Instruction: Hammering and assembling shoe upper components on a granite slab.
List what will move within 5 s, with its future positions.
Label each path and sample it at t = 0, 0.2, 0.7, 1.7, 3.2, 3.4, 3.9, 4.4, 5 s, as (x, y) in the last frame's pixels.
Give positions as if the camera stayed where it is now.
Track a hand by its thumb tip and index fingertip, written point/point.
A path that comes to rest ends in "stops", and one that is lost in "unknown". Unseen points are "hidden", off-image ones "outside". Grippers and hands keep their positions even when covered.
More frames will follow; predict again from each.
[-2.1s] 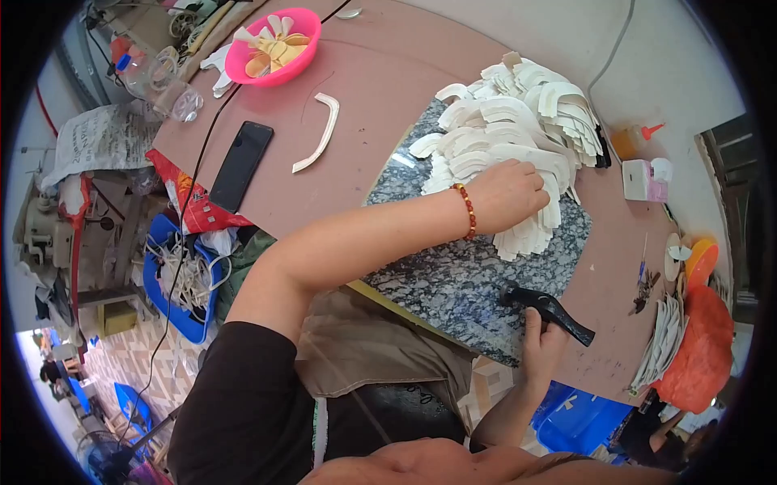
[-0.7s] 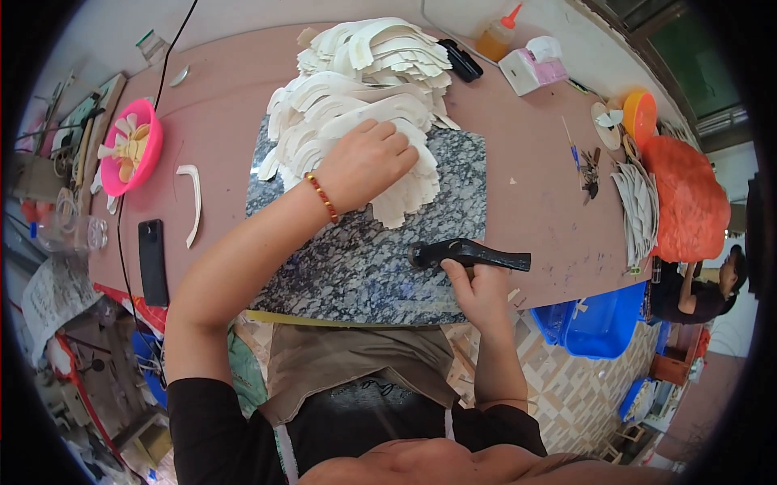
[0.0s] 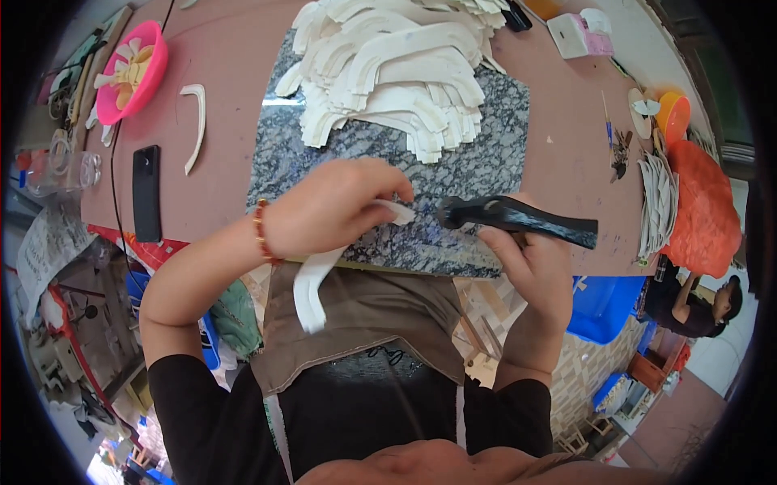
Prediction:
black-headed hammer with wooden handle: (510, 213) (465, 225) (485, 230) (449, 234) (431, 228) (431, 224) (421, 226) (393, 243) (442, 243)
curved white shoe upper strip: (325, 257) (313, 254) (326, 242) (342, 231) (366, 216) (370, 213) (360, 222) (346, 233) (382, 230)
left hand: (386, 219)/(403, 201) (383, 215)/(403, 196) (379, 219)/(396, 210) (355, 216)/(371, 201) (345, 225)/(358, 204) (340, 241)/(357, 214) (337, 248)/(350, 221) (325, 262)/(335, 232) (360, 226)/(378, 215)
right hand: (479, 225)/(487, 210) (430, 236)/(447, 222) (447, 233)/(462, 218) (422, 233)/(432, 219) (412, 224)/(412, 209) (409, 219)/(414, 203) (393, 223)/(408, 210) (372, 237)/(390, 226) (412, 247)/(421, 229)

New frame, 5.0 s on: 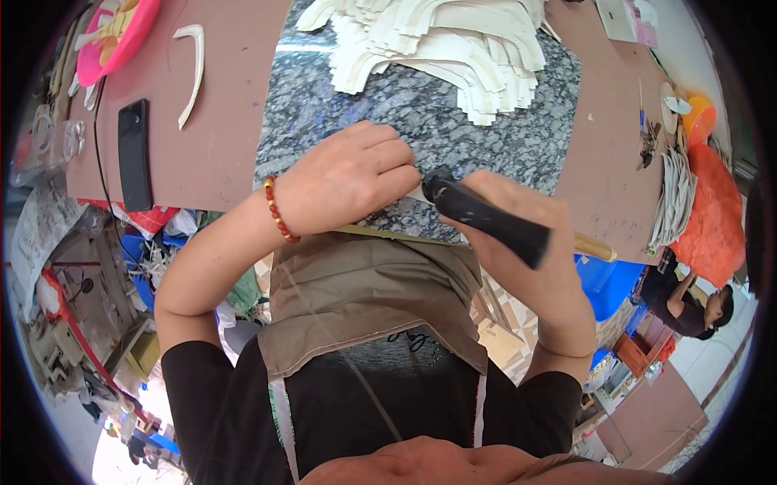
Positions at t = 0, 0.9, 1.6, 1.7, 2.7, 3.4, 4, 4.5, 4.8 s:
black-headed hammer with wooden handle: (486, 216) (455, 207) (448, 204) (450, 205) (446, 203) (425, 212) (408, 222) (533, 198) (542, 195)
curved white shoe upper strip: (414, 194) (370, 190) (370, 189) (371, 189) (376, 193) (365, 199) (393, 194) (417, 191) (199, 238)
left hand: (388, 187)/(411, 176) (354, 190)/(370, 169) (347, 195)/(362, 167) (348, 196)/(362, 170) (349, 219)/(358, 193) (343, 219)/(349, 201) (360, 219)/(354, 200) (360, 204)/(363, 184) (120, 278)/(104, 238)
right hand: (451, 217)/(464, 198) (434, 209)/(435, 194) (422, 201)/(426, 186) (422, 202)/(427, 186) (416, 201)/(423, 185) (406, 212)/(412, 194) (393, 214)/(407, 203) (495, 204)/(508, 191) (506, 202)/(518, 189)

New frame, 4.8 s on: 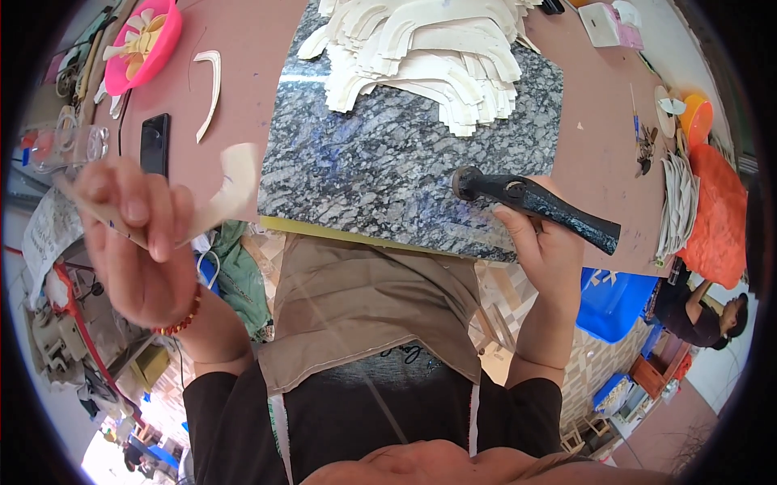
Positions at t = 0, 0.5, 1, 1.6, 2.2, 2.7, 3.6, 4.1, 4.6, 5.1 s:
black-headed hammer with wooden handle: (527, 199) (496, 189) (502, 189) (487, 201) (507, 211) (490, 213) (471, 214) (447, 228) (468, 201) (465, 180)
curved white shoe upper strip: (204, 216) (338, 171) (330, 172) (423, 190) (415, 193) (322, 173) (415, 192) (387, 197) (373, 188) (386, 173)
left hand: (134, 237)/(127, 203) (415, 196)/(430, 168) (396, 212)/(427, 188) (390, 210)/(411, 193) (373, 218)/(403, 200) (414, 198)/(417, 188) (377, 218)/(406, 198) (353, 222)/(372, 201) (340, 219)/(357, 204) (360, 209)/(373, 190)
right hand: (491, 208)/(504, 195) (462, 194)/(481, 181) (463, 190)/(483, 176) (452, 204)/(468, 192) (459, 212)/(477, 195) (455, 217)/(474, 201) (450, 214)/(463, 201) (429, 224)/(442, 210) (420, 219)/(432, 198) (424, 187)/(443, 171)

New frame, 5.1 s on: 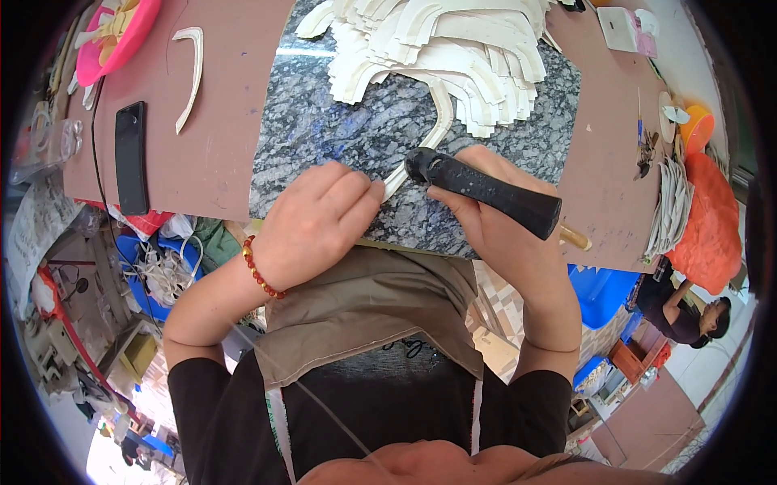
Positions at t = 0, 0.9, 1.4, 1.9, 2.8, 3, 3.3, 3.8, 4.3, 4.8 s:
black-headed hammer with wooden handle: (481, 187) (443, 215) (394, 227) (452, 142) (572, 189) (606, 190) (606, 190) (606, 190) (506, 164) (500, 146)
curved white shoe upper strip: (398, 177) (415, 162) (434, 149) (374, 152) (187, 42) outside (161, 32) (192, 82) stops
left hand: (362, 209)/(377, 189) (329, 215)/(350, 198) (325, 206)/(324, 191) (342, 191)/(347, 153) (139, 112)/(132, 84) (114, 63)/(108, 44) (144, 79)/(145, 61) outside outside outside
right hand: (434, 190)/(456, 175) (421, 225)/(428, 207) (381, 217)/(393, 204) (407, 155)/(431, 143) (527, 183)/(553, 158) outside outside (534, 250)/(545, 205) (494, 169)/(507, 166) (475, 158)/(508, 141)

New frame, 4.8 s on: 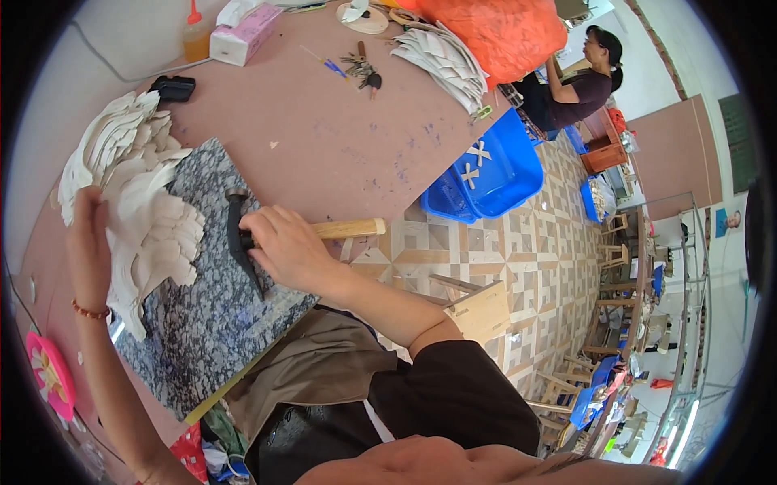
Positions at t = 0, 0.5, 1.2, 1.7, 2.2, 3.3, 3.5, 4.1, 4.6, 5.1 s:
black-headed hammer with wooden handle: (246, 238) (307, 199) (259, 300) (246, 313) (235, 318) (222, 329) (217, 332) (219, 294) (254, 271) (245, 292)
curved white shoe upper strip: hidden (62, 375) (242, 362) (238, 356) (238, 325) (237, 347) (236, 343) (237, 323) (249, 296) (234, 314)
left hand: (98, 210)/(98, 203) (55, 375)/(38, 352) (239, 338)/(235, 320) (232, 340)/(225, 328) (239, 353)/(232, 333) (239, 358)/(222, 344) (243, 361)/(227, 346) (233, 342)/(229, 324) (240, 323)/(239, 301) (228, 346)/(226, 320)
right hand: (253, 257)/(246, 230) (299, 221)/(288, 191) (266, 318)/(249, 296) (254, 324)/(245, 308) (249, 328)/(235, 315) (240, 334)/(227, 319) (238, 336)/(224, 321) (249, 308)/(241, 286) (265, 288)/(262, 267) (262, 303)/(256, 288)

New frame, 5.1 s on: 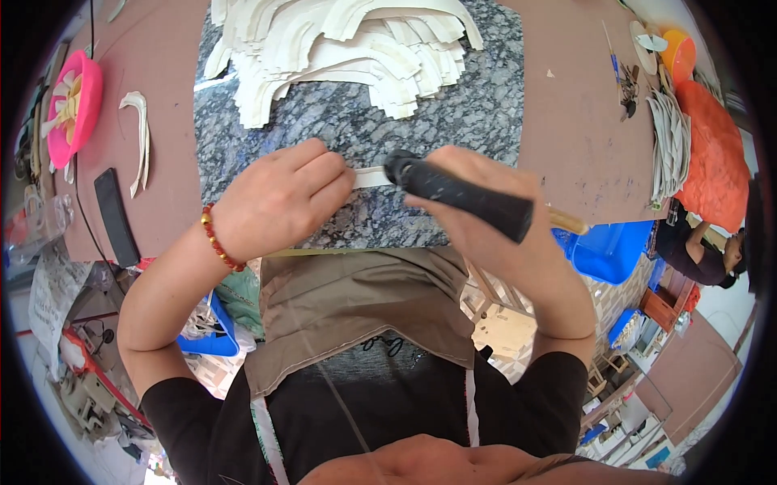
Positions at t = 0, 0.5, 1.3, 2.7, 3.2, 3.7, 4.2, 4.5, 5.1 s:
black-headed hammer with wooden handle: (456, 192) (531, 194) (505, 192) outside stops
curved white shoe upper strip: (364, 177) (353, 208) (358, 177) hidden hidden hidden hidden hidden hidden
orange plastic bag of shoe parts: (711, 155) (711, 155) (711, 155) (711, 155) (715, 182) (700, 154) (724, 159) (733, 153) (713, 127)
left hand: (323, 204)/(350, 177) (293, 211)/(318, 201) (308, 186)/(325, 163) (336, 89)/(338, 25) (282, 56)/(276, 1) (151, 76)/(147, 39) outside outside (692, 98)/(677, 62)
right hand: (423, 200)/(435, 181) (394, 183)/(418, 158) (517, 182)/(521, 144) (498, 5)/outside (715, 226)/(707, 238) (709, 202)/(708, 212) (706, 196)/(706, 196) (696, 197)/(699, 197) (646, 194)/(652, 190)

